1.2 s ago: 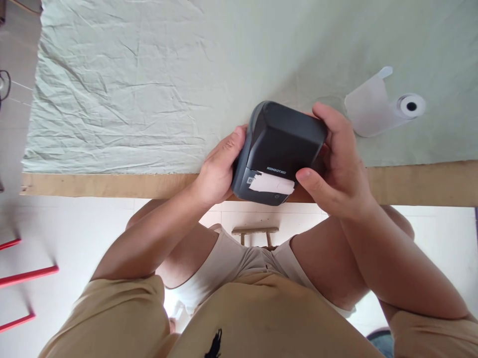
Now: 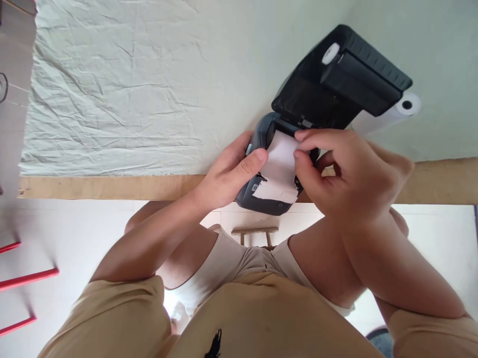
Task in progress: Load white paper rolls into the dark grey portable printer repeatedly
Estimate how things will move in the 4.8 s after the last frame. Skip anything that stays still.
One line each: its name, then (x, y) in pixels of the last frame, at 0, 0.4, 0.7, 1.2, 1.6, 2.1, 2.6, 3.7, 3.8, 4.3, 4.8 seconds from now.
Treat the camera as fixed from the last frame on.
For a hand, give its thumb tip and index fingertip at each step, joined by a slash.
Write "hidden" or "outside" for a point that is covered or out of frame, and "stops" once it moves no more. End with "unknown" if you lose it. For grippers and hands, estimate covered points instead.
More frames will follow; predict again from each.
dark grey portable printer: (288, 149) (286, 148) (285, 146) (282, 145) stops
thin white paper roll with wide black core: (282, 159) (288, 163) (289, 164) (376, 158) (376, 131) (330, 133) stops
thick white paper roll with small core: (392, 111) (392, 111) (392, 111) (392, 111) (392, 111) (392, 111) (392, 111) (366, 123) (369, 121) (378, 118) hidden
left hand: (270, 149)/(271, 157) (273, 158)/(275, 159) (280, 159)/(273, 161) (257, 128)/(267, 150) (250, 127)/(269, 146) (251, 129)/(268, 145) (246, 124)/(268, 150) (255, 141)/(269, 151) (255, 140)/(269, 151) (258, 134)/(268, 149) (249, 138)/(269, 146)
right hand: (308, 146)/(296, 158) (296, 159)/(298, 172) (295, 173)/(288, 160) (388, 183)/(331, 132) (345, 152)/(347, 134) (308, 152)/(317, 123) (364, 119)/(417, 82) (342, 143)/(355, 99) (343, 143)/(357, 98) (348, 136)/(390, 83) unknown

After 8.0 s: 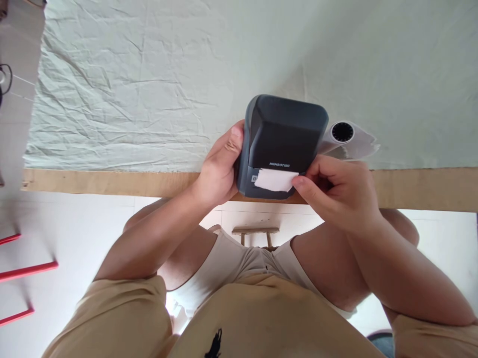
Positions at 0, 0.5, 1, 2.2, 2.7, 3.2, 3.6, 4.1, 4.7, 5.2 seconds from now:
dark grey portable printer: (281, 145) (290, 147) stops
thin white paper roll with wide black core: (341, 137) (341, 137) (341, 137) (341, 137) (341, 137) (341, 137) (340, 141) (341, 147) (336, 147) (330, 152)
thick white paper roll with small core: (275, 180) (284, 179) (289, 158) (445, 121) (420, 116) (401, 112) stops
left hand: (231, 97)/(245, 161) (260, 140)/(272, 134) (262, 141)/(275, 129) (257, 133)/(276, 131) (262, 140)/(276, 136) (262, 148)/(279, 137) (262, 150)/(277, 140) (262, 147)/(278, 140) (254, 148)/(277, 138) (258, 146)/(278, 138)
right hand: (288, 176)/(311, 196) (338, 168)/(310, 189) (331, 150)/(306, 124) (373, 126)/(358, 114) unknown

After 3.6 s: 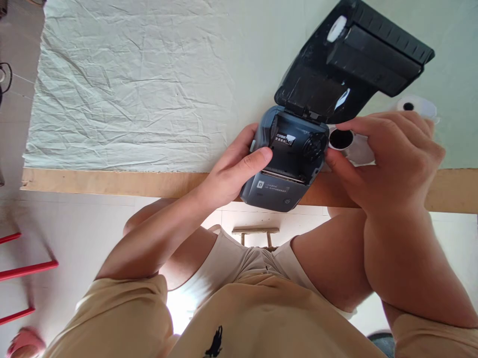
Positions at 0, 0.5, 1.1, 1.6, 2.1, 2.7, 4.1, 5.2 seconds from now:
dark grey portable printer: (293, 144) (293, 145) (293, 144) (293, 144) (282, 152) (284, 154) (283, 153) (286, 157)
thin white paper roll with wide black core: (341, 141) (343, 148) (337, 147) (331, 153) (303, 136) (302, 141) (304, 135) (285, 186)
left hand: (263, 150)/(279, 141) (263, 148)/(280, 140) (256, 149)/(278, 138) (260, 147)/(280, 138) (262, 153)/(282, 143) (271, 155)/(285, 144) (264, 159)/(280, 145) (270, 190)/(271, 102)
right hand: (321, 144)/(332, 133) (326, 155)/(329, 135) (326, 160)/(319, 137) (288, 154)/(314, 111) (307, 136)/(289, 147) (305, 134)/(291, 145) (309, 136)/(309, 157) (366, 152)/(350, 137)

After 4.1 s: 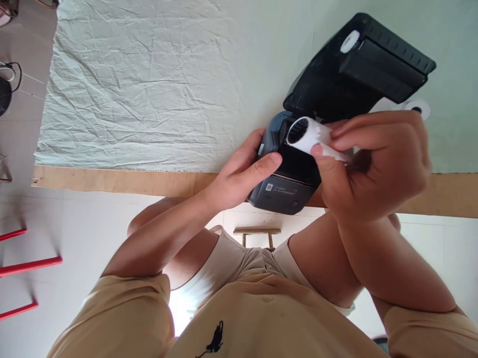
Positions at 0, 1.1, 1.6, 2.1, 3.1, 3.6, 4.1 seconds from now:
thin white paper roll with wide black core: (312, 137) (291, 187) (287, 189) (287, 189) (286, 191) stops
left hand: (273, 160)/(287, 146) (276, 191)/(277, 103) (280, 176)/(276, 109) (273, 179)/(273, 109) (279, 185)/(276, 109) (277, 182)/(272, 109) (278, 175)/(267, 111)
right hand: (317, 139)/(316, 159) (374, 154)/(358, 140) (295, 184)/(304, 154) (284, 319)/(271, 325) (282, 350)/(287, 349) unknown

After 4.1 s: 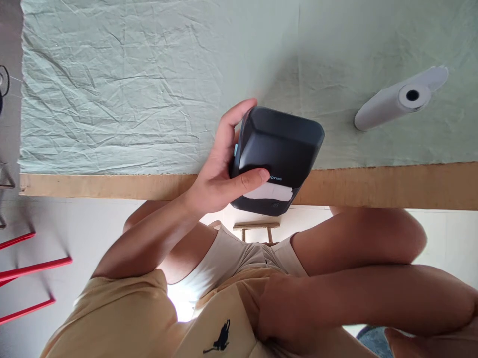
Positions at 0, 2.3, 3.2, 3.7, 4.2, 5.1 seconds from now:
dark grey portable printer: (275, 159) (276, 157) (276, 150) (272, 150) (278, 149) (280, 149)
thin white paper roll with wide black core: (270, 192) (272, 190) (273, 179) (268, 177) (272, 186) (275, 185)
left hand: (262, 175)/(252, 104) (253, 173)/(254, 102) (268, 152)/(259, 93) (255, 149)/(248, 93) (275, 121)/(269, 97) (235, 125)/(269, 117)

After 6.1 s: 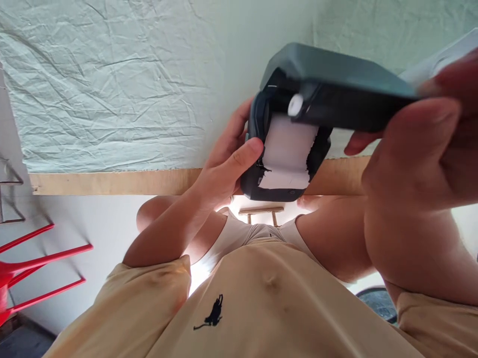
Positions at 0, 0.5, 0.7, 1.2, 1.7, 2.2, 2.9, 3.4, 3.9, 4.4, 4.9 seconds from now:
thin white paper roll with wide black core: (288, 147) (284, 151) (291, 152) (470, 85) (364, 108) (352, 104) (352, 104) (352, 104) (352, 104) (352, 104) hidden
thick white paper roll with small core: (437, 62) (437, 62) (437, 62) (437, 62) (437, 62) (437, 62) (402, 87) (404, 94) (389, 98) hidden hidden
left hand: (222, 126)/(270, 102) (284, 147)/(282, 113) (265, 141)/(281, 108) (245, 135)/(272, 106) (235, 147)/(278, 109) (239, 147)/(280, 108) (256, 140)/(274, 120) (251, 141)/(272, 123) (280, 148)/(285, 113) (265, 147)/(274, 112) (254, 160)/(278, 113)

